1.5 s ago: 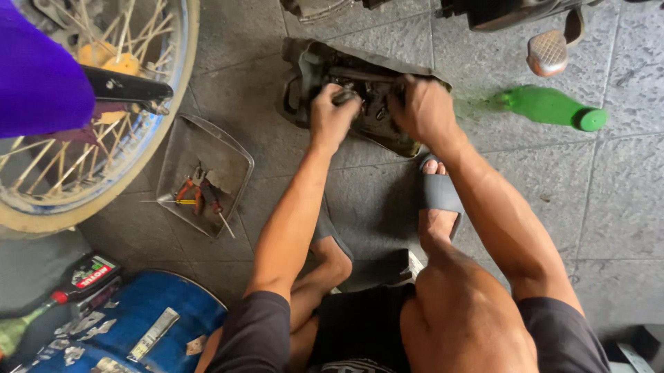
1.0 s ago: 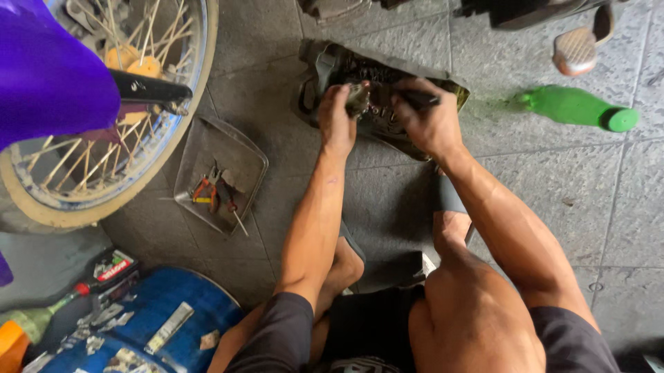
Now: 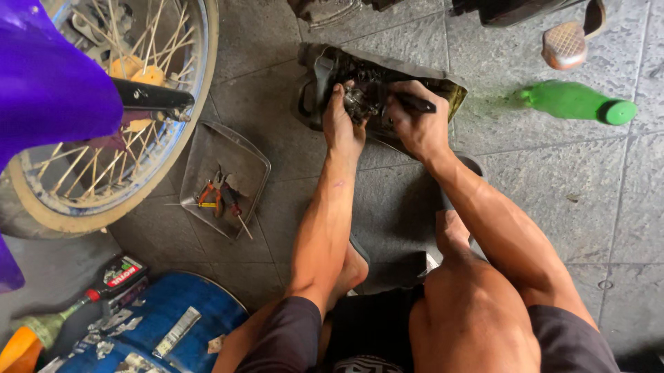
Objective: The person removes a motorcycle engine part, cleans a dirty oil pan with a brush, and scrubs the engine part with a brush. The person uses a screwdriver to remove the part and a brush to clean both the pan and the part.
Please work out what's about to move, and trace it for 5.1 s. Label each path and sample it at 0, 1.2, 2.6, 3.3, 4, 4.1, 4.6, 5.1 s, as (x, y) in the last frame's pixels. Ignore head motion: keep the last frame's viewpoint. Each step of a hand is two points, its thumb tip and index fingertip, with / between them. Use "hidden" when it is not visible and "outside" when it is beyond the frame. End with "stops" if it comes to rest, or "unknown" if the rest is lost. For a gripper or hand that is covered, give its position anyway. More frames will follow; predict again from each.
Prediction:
black-handled paint brush: (403, 99) (396, 129) (411, 104) (414, 109) (421, 96) (426, 92) (402, 109) (385, 114)
small metal carburetor float bowl: (358, 102) (357, 98) (364, 98) (370, 95) (373, 90) (374, 91) hidden hidden
left hand: (336, 84)/(352, 79) (336, 81)/(352, 81) (348, 91)/(365, 87) (351, 87)/(371, 83) (359, 82)/(366, 74) (370, 75)/(366, 73) (358, 103)/(328, 79) (350, 127)/(341, 89)
right hand: (387, 104)/(387, 94) (383, 133)/(379, 121) (394, 103)/(395, 91) (401, 101)/(400, 96) (405, 89)/(404, 84) (405, 92)/(403, 87) (396, 115)/(396, 108) (375, 124)/(365, 113)

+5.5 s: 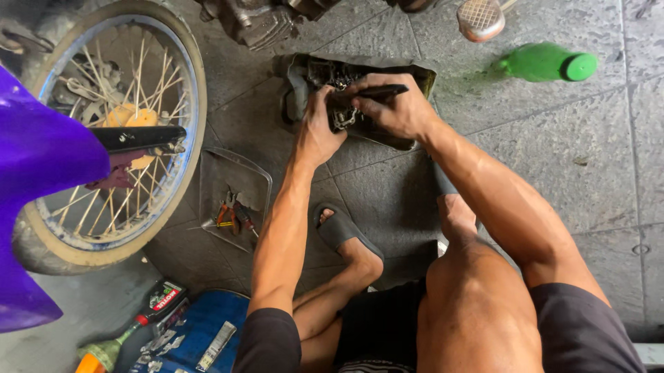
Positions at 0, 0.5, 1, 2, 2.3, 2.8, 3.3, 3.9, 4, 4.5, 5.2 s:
black-handled paint brush: (369, 92) (391, 91) (380, 96) (385, 95) (380, 107) (367, 122) (368, 125) (369, 128) (377, 110) (369, 122) (373, 117)
metal carburetor body: (341, 110) (331, 106) (327, 108) (320, 111) (319, 109) (320, 107) (318, 103) (314, 102) (315, 106) (321, 107) (315, 113)
left hand: (343, 127)/(328, 85) (324, 121)/(326, 87) (315, 115)/(325, 87) (305, 112)/(322, 89) (295, 109)/(325, 89) (301, 106)/(324, 87) (300, 107)/(310, 91) (288, 109)/(314, 84) (290, 110)/(316, 85) (296, 111)/(314, 84) (289, 109)/(310, 87)
right hand: (357, 100)/(351, 88) (374, 97)/(368, 86) (369, 108)/(364, 92) (370, 101)/(369, 87) (368, 108)/(365, 96) (361, 132)/(345, 124) (356, 139)/(342, 128) (360, 135)/(354, 123) (361, 123)/(357, 112) (356, 116)/(358, 103) (375, 118)/(376, 117)

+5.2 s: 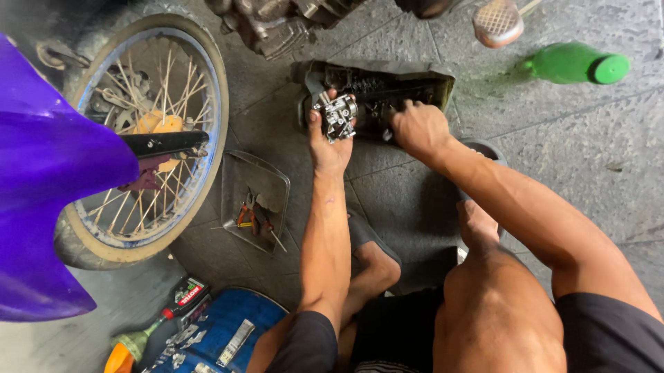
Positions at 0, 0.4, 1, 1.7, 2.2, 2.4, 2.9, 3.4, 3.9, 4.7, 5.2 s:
black-handled paint brush: (394, 119) (408, 96) (388, 139) (386, 133) (397, 100) (394, 109) (407, 105) (400, 122) (392, 135) (395, 140) (396, 132)
left hand: (311, 111)/(332, 90) (322, 112)/(336, 91) (305, 104)/(333, 90) (310, 99)/(335, 85) (323, 101)/(336, 89) (318, 102)/(331, 90) (316, 112)/(323, 91) (313, 105)/(328, 89) (301, 102)/(336, 88) (329, 112)/(342, 86) (318, 104)/(327, 77)
right hand: (396, 120)/(398, 118) (381, 108)/(384, 101) (379, 141)/(375, 131) (379, 146)/(365, 135) (377, 113)/(377, 99) (379, 116)/(379, 103) (387, 114)/(386, 107) (382, 132)/(379, 120) (376, 140)/(371, 128) (389, 135)/(375, 124) (377, 135)/(379, 124)

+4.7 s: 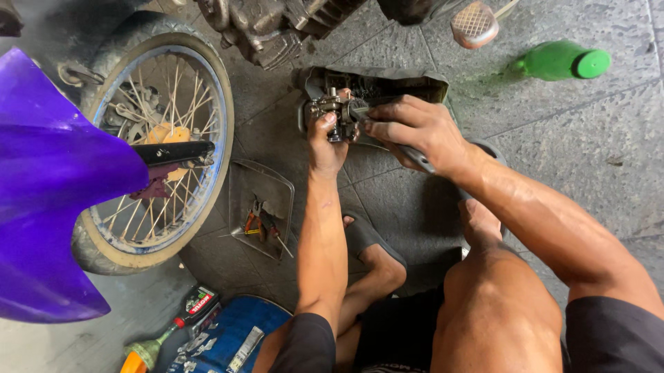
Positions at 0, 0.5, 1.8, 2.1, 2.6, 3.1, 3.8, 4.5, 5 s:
black-handled paint brush: (394, 140) (396, 132) (401, 124) (397, 137) (385, 144) (414, 108) (416, 107) (413, 106) (388, 149)
metal carburetor body: (337, 114) (332, 110) (333, 108) (334, 98) (339, 99) stops
left hand: (330, 116)/(343, 91) (320, 109)/(328, 84) (314, 104)/(345, 87) (314, 102)/(338, 84) (313, 103)/(338, 84) (313, 107)/(338, 92) (321, 102)/(326, 94) (314, 100)/(340, 95) (317, 104)/(343, 96)
right hand: (388, 135)/(374, 125) (377, 136)/(378, 125) (381, 130)/(381, 118) (380, 137)/(381, 124) (376, 144)/(369, 132) (394, 116)/(394, 104) (394, 110)/(394, 98) (396, 113)/(396, 103) (383, 144)/(381, 133)

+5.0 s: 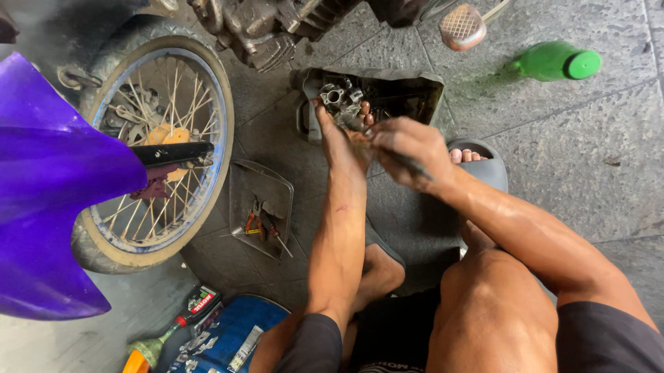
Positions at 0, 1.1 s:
black-handled paint brush: (386, 148) (406, 105)
metal carburetor body: (340, 102) (342, 116)
right hand: (381, 143)/(379, 132) (392, 110)/(391, 101)

